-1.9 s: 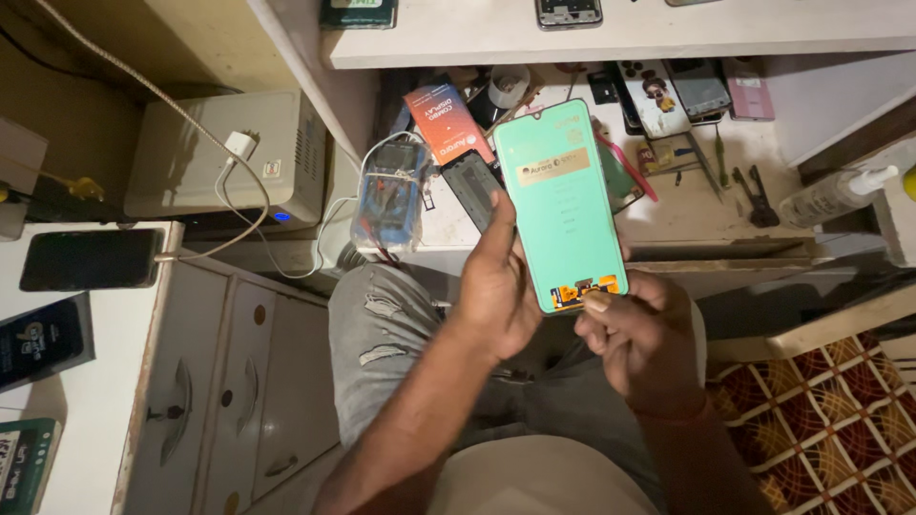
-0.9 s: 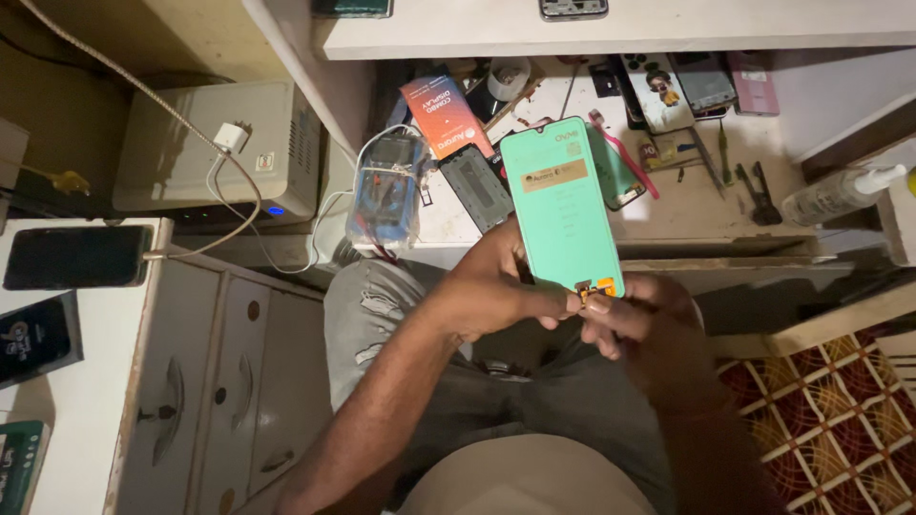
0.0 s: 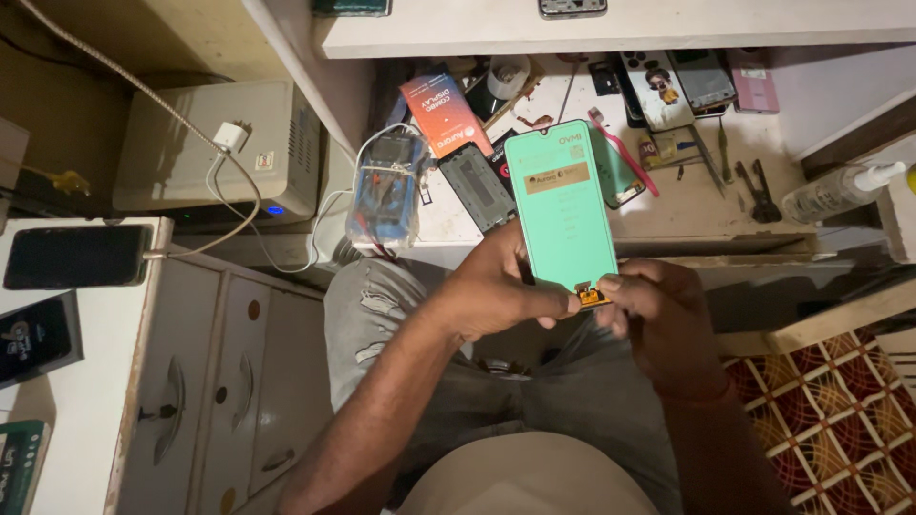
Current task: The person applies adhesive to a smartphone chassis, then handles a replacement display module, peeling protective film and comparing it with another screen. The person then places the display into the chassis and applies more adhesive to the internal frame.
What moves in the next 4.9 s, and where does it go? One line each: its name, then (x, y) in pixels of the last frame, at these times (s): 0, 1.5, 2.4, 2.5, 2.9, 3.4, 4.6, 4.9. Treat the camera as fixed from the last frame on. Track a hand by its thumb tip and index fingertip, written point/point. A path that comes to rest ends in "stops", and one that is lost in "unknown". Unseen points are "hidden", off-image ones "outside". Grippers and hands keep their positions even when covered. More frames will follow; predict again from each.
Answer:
green display module with label sticker and orange flex cable: (561, 216) (558, 213) (550, 215) (551, 215) (552, 214) (551, 212) stops
left hand: (575, 307)/(588, 255) (570, 294)/(576, 245) (556, 288)/(565, 229) (559, 290)/(566, 235) (559, 289)/(567, 242) (557, 284)/(565, 237) (551, 277)/(559, 230) (551, 277)/(561, 230)
right hand: (614, 282)/(605, 296) (611, 271)/(610, 292) (572, 299)/(574, 275) (572, 299)/(574, 278) (579, 296)/(580, 283) (580, 297)/(579, 269) (581, 300)/(584, 262) (604, 259)/(599, 233)

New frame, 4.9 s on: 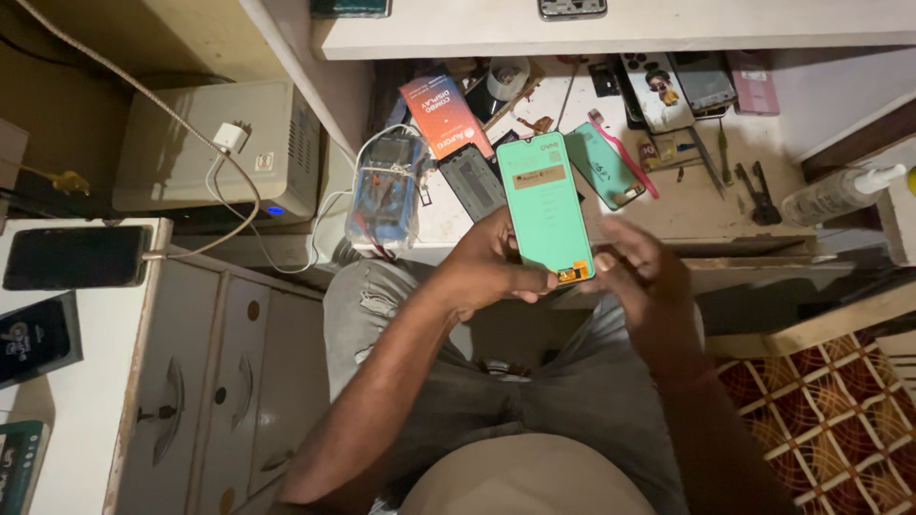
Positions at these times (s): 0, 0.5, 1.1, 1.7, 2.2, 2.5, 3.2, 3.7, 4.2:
green display module with label sticker and orange flex cable: (544, 209) (543, 209) (550, 189) (548, 182) (549, 179) stops
left hand: (549, 280)/(559, 232) (549, 280)/(554, 231) (553, 257)/(548, 215) (551, 246)/(541, 192) (551, 248)/(542, 184) (556, 242)/(539, 181) (546, 222)/(546, 195) (534, 221)/(532, 195) (538, 224)/(536, 195)
right hand: (603, 262)/(597, 235) (592, 258)/(580, 270) (589, 238)/(578, 253) (583, 230)/(572, 234) (578, 231)/(569, 242) (576, 226)/(568, 233) stops

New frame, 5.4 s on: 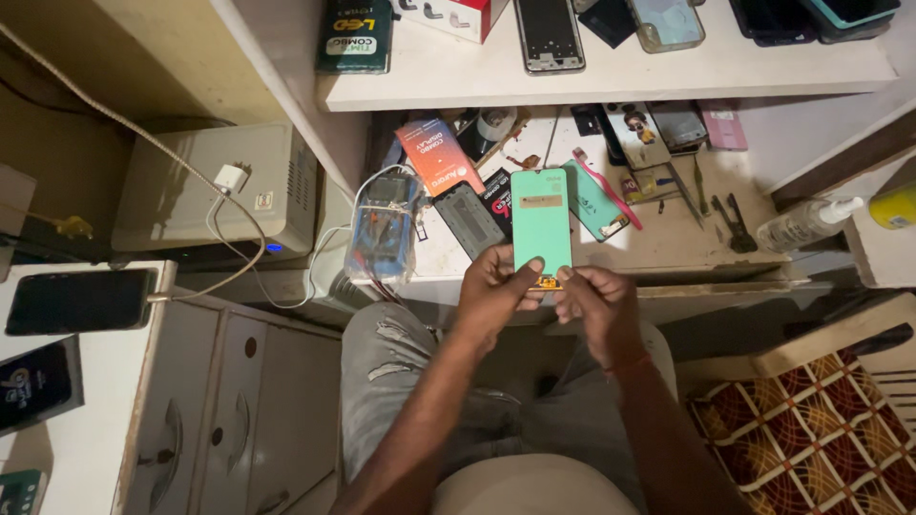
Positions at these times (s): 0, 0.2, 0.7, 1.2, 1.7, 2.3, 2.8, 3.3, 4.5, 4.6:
green display module with label sticker and orange flex cable: (541, 227) (542, 238) (557, 238) (552, 237) (557, 241) (565, 243) (556, 244) (557, 249) (541, 256) (536, 256)
left hand: (537, 263)/(529, 255) (538, 273)/(532, 267) (546, 278)/(547, 260) (542, 278)/(542, 260) (545, 283)/(546, 264) (547, 291)/(548, 267) (546, 289)/(547, 268) (546, 290)/(548, 274) (533, 293)/(533, 282) (528, 294)/(529, 282)
right hand: (566, 275)/(558, 285) (568, 283)/(558, 290) (581, 280)/(574, 296) (578, 284)/(569, 297) (578, 282)/(570, 298) (567, 301)/(558, 301) (580, 294)/(572, 302) (583, 289)/(577, 307) (587, 266)/(582, 270) (579, 233)/(580, 224)

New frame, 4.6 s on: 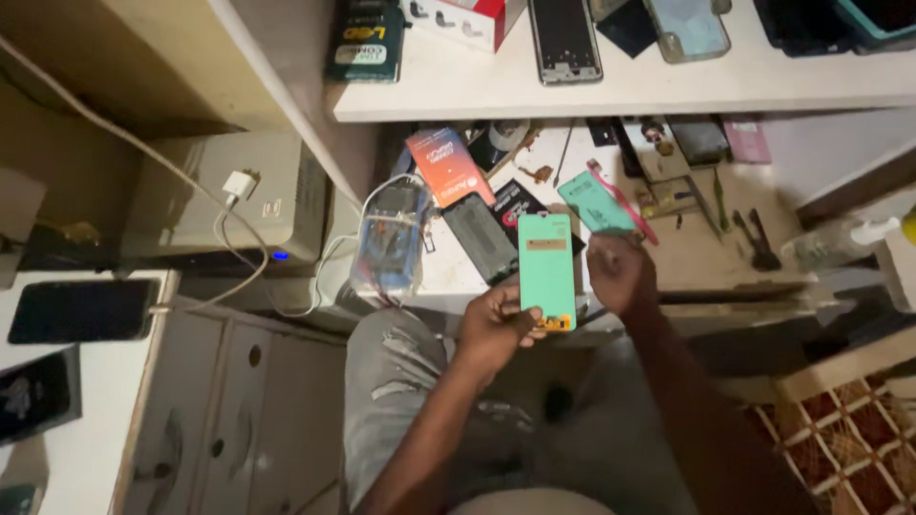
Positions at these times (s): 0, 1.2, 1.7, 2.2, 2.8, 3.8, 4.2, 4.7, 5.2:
green display module with label sticker and orange flex cable: (547, 272) (532, 254) (528, 251) (532, 233) (549, 246) (544, 243) (537, 238) (535, 241) (550, 250)
green display panel with black marker writing: (598, 207) (594, 208) (595, 205) (618, 226) (645, 253) (633, 247) (636, 241) (638, 240) (639, 252)
left hand: (538, 311)/(539, 299) (526, 293)/(526, 279) (522, 288)/(522, 275) (521, 282)/(521, 259) (531, 298)/(531, 270) (531, 297)/(527, 271) (527, 294)/(523, 268) (527, 294)/(521, 271) (537, 302)/(533, 277)
right hand: (592, 249)/(593, 240) (574, 209)/(611, 160) (579, 202)/(608, 179) (634, 205)/(632, 184) (640, 208)/(655, 161) (643, 197)/(654, 171) (645, 193)/(645, 170) (640, 198)/(640, 176) (643, 191)/(647, 186)

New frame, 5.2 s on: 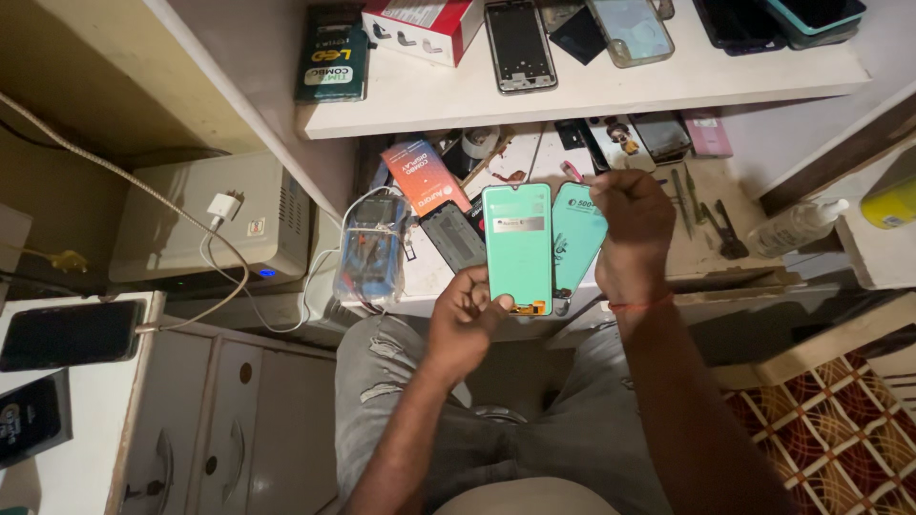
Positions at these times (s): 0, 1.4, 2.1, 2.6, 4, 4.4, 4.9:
green display module with label sticker and orange flex cable: (518, 249) (517, 241) (523, 246) (508, 241) (501, 241) (508, 240) (508, 237)
right hand: (598, 187)/(601, 182) (574, 232)/(578, 186) (612, 227)/(570, 213) (624, 213)/(574, 208) (555, 292)/(544, 272) (531, 310)/(534, 276) (528, 307)/(534, 279)

